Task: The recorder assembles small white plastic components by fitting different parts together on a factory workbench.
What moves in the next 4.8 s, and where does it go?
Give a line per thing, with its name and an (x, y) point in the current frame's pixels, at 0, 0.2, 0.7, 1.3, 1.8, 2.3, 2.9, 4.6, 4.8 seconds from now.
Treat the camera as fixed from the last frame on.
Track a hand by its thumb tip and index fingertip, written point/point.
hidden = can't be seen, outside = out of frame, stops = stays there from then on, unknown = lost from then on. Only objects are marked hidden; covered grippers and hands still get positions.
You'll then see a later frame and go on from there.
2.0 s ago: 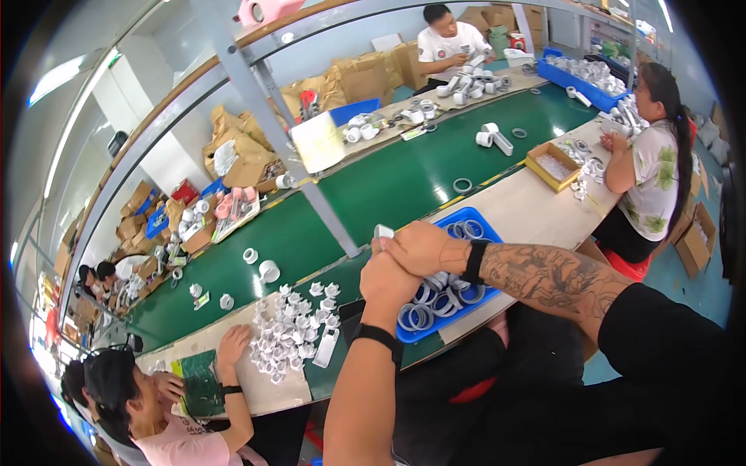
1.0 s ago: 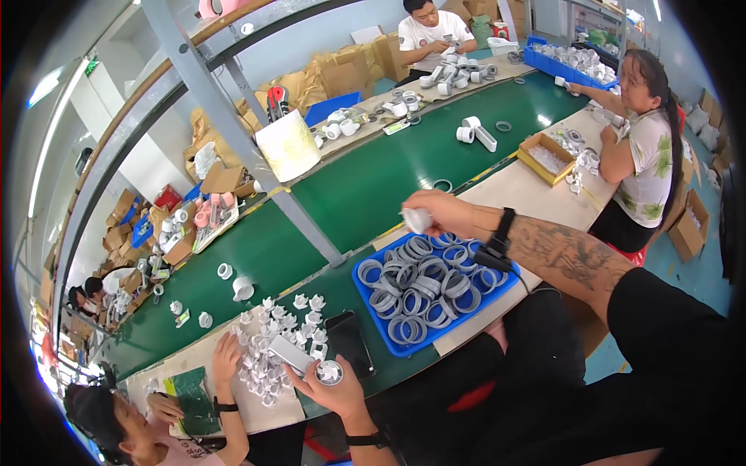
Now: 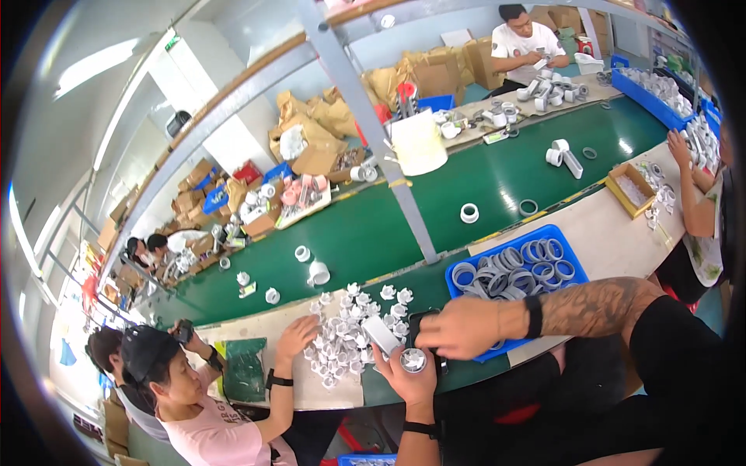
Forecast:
white handheld fan body: (396, 347) (421, 358) (563, 453) outside (399, 306) (403, 230) (392, 241) stops
white handheld fan body: (565, 158) (565, 158) (565, 158) (565, 158) (565, 158) (565, 158) (565, 158) (530, 168) (547, 155)
left hand: (428, 353)/(406, 351) (460, 367)/(430, 362) (542, 457)/(559, 424) outside (395, 311)/(383, 296) (407, 239)/(386, 227) (438, 348)/(431, 344) stops
right hand: (445, 355)/(428, 347) (464, 374)/(443, 374) (552, 439)/(535, 435) (572, 450)/(558, 450) (625, 281)/(626, 282) (620, 275)/(624, 274) (617, 278)/(619, 277) (535, 176)/(530, 155) (551, 159)/(554, 132)

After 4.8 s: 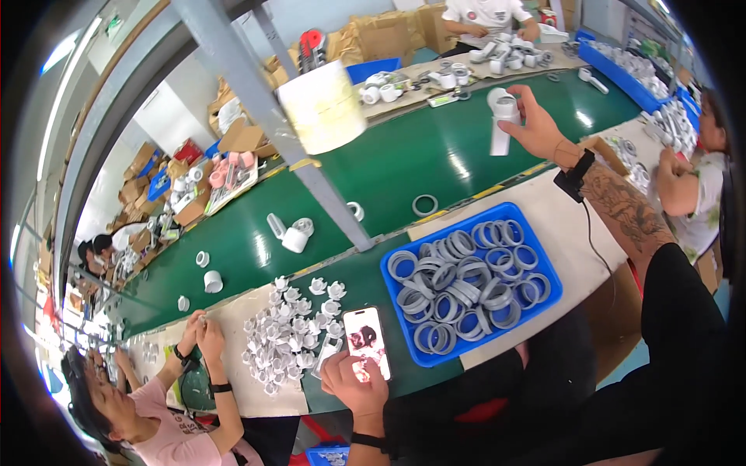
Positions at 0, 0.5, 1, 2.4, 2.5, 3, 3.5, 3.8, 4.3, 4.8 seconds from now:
white handheld fan body: (502, 122) (573, 404) (562, 399) (542, 386) (541, 386) (545, 380) (589, 391) (555, 375) (531, 405) (511, 391)
white cylindrical sleeve: (506, 107) (584, 379) (571, 389) (548, 381) (547, 381) (552, 375) (591, 373) (554, 339) (530, 371) (514, 362)
left hand: (374, 365)/(364, 363) (391, 367)/(371, 364) (392, 339)/(370, 327) unknown
right hand: (508, 127)/(513, 94) (585, 406)/(552, 378) (568, 413)/(549, 388) (543, 403)/(527, 378) (541, 403)/(525, 379) (548, 399)/(533, 373) (571, 400)/(540, 375) (524, 350)/(509, 331) (505, 380)/(486, 341) (497, 358)/(485, 358)

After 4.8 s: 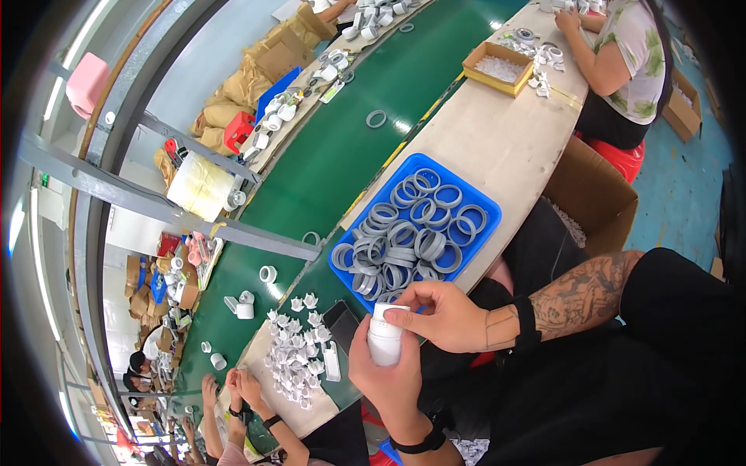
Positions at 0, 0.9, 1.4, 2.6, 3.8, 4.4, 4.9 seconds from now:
white handheld fan body: (385, 347) (353, 264) (329, 250) (360, 253) (347, 270) (369, 255) (362, 320)
left hand: (408, 331)/(378, 321) (412, 299)/(384, 286) (402, 260)/(359, 252) (431, 282)/(391, 263) (422, 275)/(382, 265) (444, 272)/(419, 258) (403, 320)/(378, 321)
right hand: (391, 317)/(394, 319) (352, 317)/(373, 292) (341, 291)/(357, 260) (380, 308)/(403, 296) (382, 284)/(387, 276) (400, 279)/(406, 273) (414, 259)/(433, 259)

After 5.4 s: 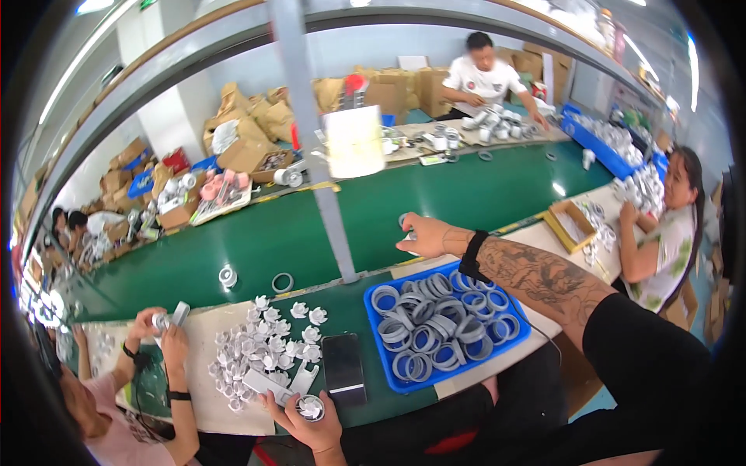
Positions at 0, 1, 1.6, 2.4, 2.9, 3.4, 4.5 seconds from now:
white handheld fan body: (289, 398) (285, 401) (406, 350) (471, 462) (466, 461) (453, 453) outside
white cylindrical sleeve: (409, 239) (443, 242) stops
gray plastic ring: (404, 220) (447, 219) stops
left hand: (324, 399)/(302, 398) (328, 408)/(304, 407) (498, 367)/(466, 343) (523, 458)/(514, 429) outside/(532, 450) (547, 458)/(542, 438) (251, 286)/(298, 292)
right hand: (403, 249)/(412, 236) (470, 288)/(473, 275) (515, 355)/(512, 340) (559, 452)/(533, 464) (553, 465)/(544, 458) (541, 445)/(538, 439) (531, 405)/(527, 406)

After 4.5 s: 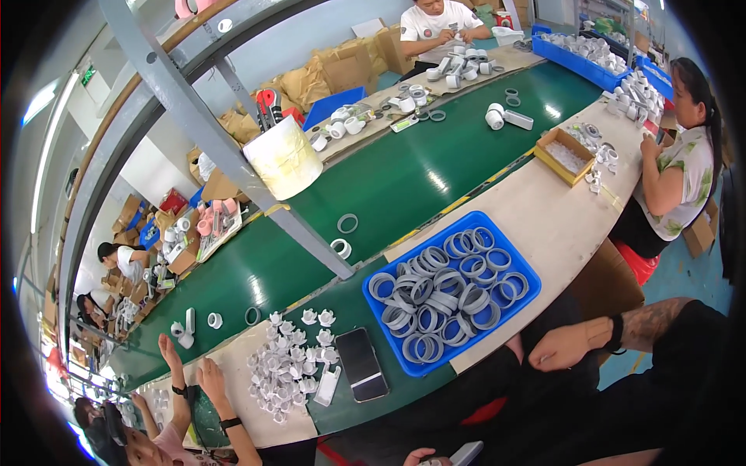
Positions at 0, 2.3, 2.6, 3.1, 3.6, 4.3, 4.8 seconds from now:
white handheld fan body: (455, 457) (343, 243) stops
white handheld fan body: (506, 118) (506, 118) (506, 118) (506, 118) (506, 118) (455, 138) (466, 144)
white cylindrical sleeve: (495, 110) (495, 110) (495, 110) (495, 110) (495, 110) (457, 127) (468, 129)
left hand: (228, 330)/(272, 321) (367, 396)/(346, 394) (373, 380)/(351, 377) (379, 371)/(358, 372) (406, 369)/(372, 362) (378, 366)/(354, 362) (373, 375)/(352, 372)
right hand: (546, 376)/(544, 375) (611, 299)/(611, 290) (595, 301)/(595, 292) (569, 262)/(574, 261) (522, 202)/(524, 196) (461, 153)/(456, 132) (476, 152)/(469, 129)

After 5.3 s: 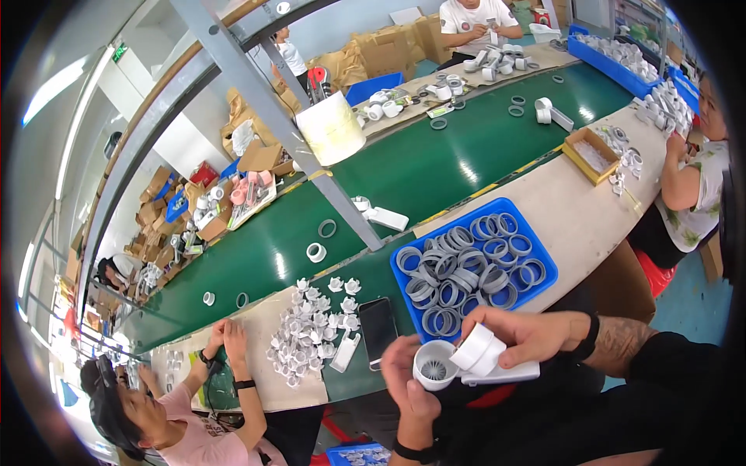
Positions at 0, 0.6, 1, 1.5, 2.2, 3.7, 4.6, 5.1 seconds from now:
white handheld fan body: (460, 368) (475, 374) (500, 352) (520, 340) (520, 333) (530, 249) (531, 249) (527, 255)
white cylindrical sleeve: (478, 348) (494, 345) (528, 326) (548, 309) (543, 299) hidden hidden hidden
left hand: (415, 384)/(402, 339) (495, 376)/(458, 360) (486, 372)/(450, 341) (488, 369)/(449, 335) (493, 367)/(455, 338) (503, 319)/(483, 294) (511, 304)/(489, 279) (514, 312)/(494, 289)
right hand: (498, 368)/(464, 335) (483, 373)/(474, 341) (499, 362)/(476, 321) (491, 367)/(482, 317) (485, 307)/(477, 333) (463, 317)/(474, 301) (466, 298)/(477, 285) (475, 306)/(484, 292)

